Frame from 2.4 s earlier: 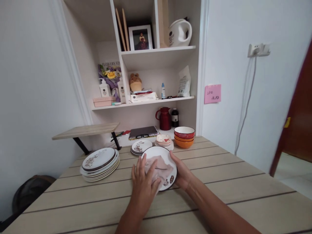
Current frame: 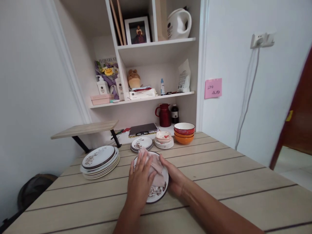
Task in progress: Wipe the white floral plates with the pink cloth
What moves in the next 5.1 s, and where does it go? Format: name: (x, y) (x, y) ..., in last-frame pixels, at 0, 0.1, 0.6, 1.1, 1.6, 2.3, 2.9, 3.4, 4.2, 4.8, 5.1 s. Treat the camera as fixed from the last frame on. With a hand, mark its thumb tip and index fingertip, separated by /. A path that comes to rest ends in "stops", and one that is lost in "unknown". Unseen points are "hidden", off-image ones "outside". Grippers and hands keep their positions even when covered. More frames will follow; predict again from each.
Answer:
white floral plate: (152, 177) (153, 175) (155, 169) (156, 172) (153, 168) (153, 168) (154, 168) (154, 167) (156, 169) (153, 175) (156, 166)
pink cloth: (152, 168) (150, 166) (160, 173) (150, 169) (160, 178) (163, 179) (153, 168) (165, 173) (152, 168) (151, 166) (157, 170)
left hand: (152, 172)/(154, 158) (149, 170)/(150, 157) (155, 174)/(160, 162) (146, 169)/(150, 159) (155, 173)/(158, 160) (160, 176)/(164, 165) (139, 165)/(138, 153) (154, 173)/(158, 161) (148, 169)/(150, 162) (145, 169)/(148, 158) (152, 172)/(156, 163)
right hand: (160, 155)/(148, 161) (161, 154)/(149, 160) (165, 151)/(153, 158) (163, 153)/(151, 159) (162, 154)/(152, 161) (164, 153)/(152, 160) (164, 153)/(153, 159) (165, 151)/(155, 158) (164, 152)/(154, 157) (160, 155)/(149, 160) (166, 151)/(155, 157)

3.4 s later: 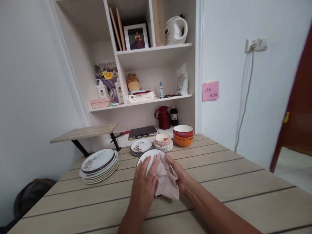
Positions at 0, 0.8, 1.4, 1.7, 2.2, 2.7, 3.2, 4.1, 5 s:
white floral plate: (154, 170) (156, 172) (153, 179) (156, 169) (153, 178) (147, 180) (157, 168) (159, 168) (155, 180)
pink cloth: (164, 177) (151, 171) (150, 169) (157, 173) (146, 173) (160, 180) (159, 176) (159, 167) (150, 180)
left hand: (153, 176)/(157, 164) (148, 173)/(149, 166) (145, 172)/(147, 161) (151, 176)/(156, 167) (142, 172)/(141, 163) (155, 177)/(157, 163) (155, 177)/(156, 166) (131, 165)/(138, 159) (140, 169)/(154, 168)
right hand: (164, 154)/(154, 161) (164, 155)/(154, 161) (159, 158)/(149, 163) (165, 154)/(154, 160) (160, 159)/(151, 164) (158, 160)/(149, 166) (165, 155)/(156, 162) (167, 155)/(159, 158) (155, 180)/(151, 162)

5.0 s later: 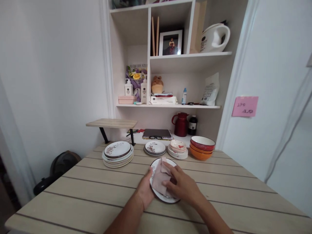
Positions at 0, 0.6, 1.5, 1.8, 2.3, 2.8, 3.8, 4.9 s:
pink cloth: (162, 179) (170, 177) (159, 187) (157, 177) (168, 192) (169, 171) (164, 188) (168, 173)
right hand: (167, 181)/(165, 163) (178, 178)/(169, 172) (165, 187)/(156, 182) (162, 187)/(154, 175) (174, 198)/(167, 190) (173, 179)/(168, 171) (168, 194)/(162, 186) (173, 181)/(170, 171)

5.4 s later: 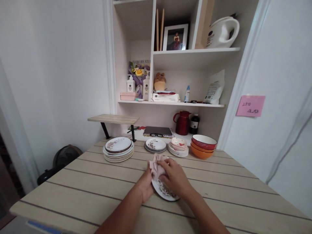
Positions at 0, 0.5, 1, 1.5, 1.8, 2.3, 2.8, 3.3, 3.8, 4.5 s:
white floral plate: (167, 179) (168, 178) (169, 182) (170, 188) (169, 182) (155, 163) (169, 169) (170, 183) (157, 164) (169, 185)
pink cloth: (157, 166) (155, 178) (173, 162) (159, 167) (167, 159) (169, 167) (182, 157) (177, 161) (172, 164) (174, 162)
left hand: (151, 160)/(166, 164) (153, 161)/(168, 168) (162, 170)/(163, 167) (165, 175)/(164, 168) (161, 169)/(162, 165) (148, 160)/(150, 157) (160, 167)/(161, 159) (158, 167)/(164, 169) (150, 161)/(155, 160) (161, 173)/(164, 168)
right hand: (164, 177)/(158, 164) (161, 188)/(156, 178) (177, 169)/(177, 162) (170, 173)/(159, 159) (173, 167)/(168, 153) (165, 167)/(166, 158) (182, 166)/(179, 153) (179, 171)/(173, 156) (169, 166)/(170, 157) (178, 171)/(173, 154)

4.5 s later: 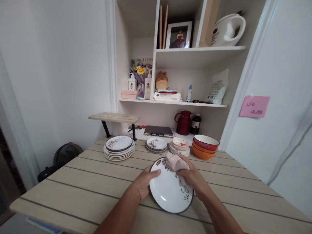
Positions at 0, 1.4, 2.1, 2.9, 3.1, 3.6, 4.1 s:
white floral plate: (171, 185) (159, 167) (164, 173) (162, 170) (158, 166) (165, 169) (173, 166)
pink cloth: (176, 162) (177, 156) (161, 167) (162, 171) (158, 166) (167, 170) (175, 169)
left hand: (163, 173)/(165, 168) (151, 162)/(151, 159) (155, 163)/(159, 161) (154, 162)/(156, 160) (150, 160)/(155, 160) (154, 161)/(155, 159) (171, 176)/(172, 164)
right hand: (180, 172)/(176, 154) (176, 164)/(178, 150) (166, 178)/(159, 167) (174, 164)/(172, 153) (185, 157)/(185, 153) (175, 163)/(166, 162) (184, 162)/(176, 161)

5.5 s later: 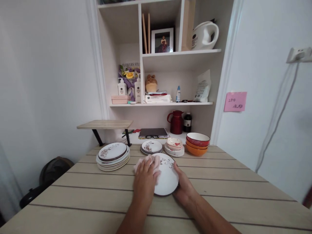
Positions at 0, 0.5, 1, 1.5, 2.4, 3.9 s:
white floral plate: (162, 174) (157, 181) (161, 175) (164, 170) (164, 167) (160, 177)
pink cloth: (148, 163) (158, 172) (165, 177) (162, 172) (171, 173) (152, 165)
left hand: (159, 173)/(158, 163) (162, 177)/(167, 164) (168, 183)/(173, 170) (167, 181)/(168, 169) (168, 181)/(169, 162) (154, 172)/(156, 164)
right hand: (172, 162)/(162, 164) (168, 164)/(158, 167) (171, 163)/(162, 165) (174, 162)/(164, 164) (177, 159)/(166, 159) (170, 163)/(159, 165)

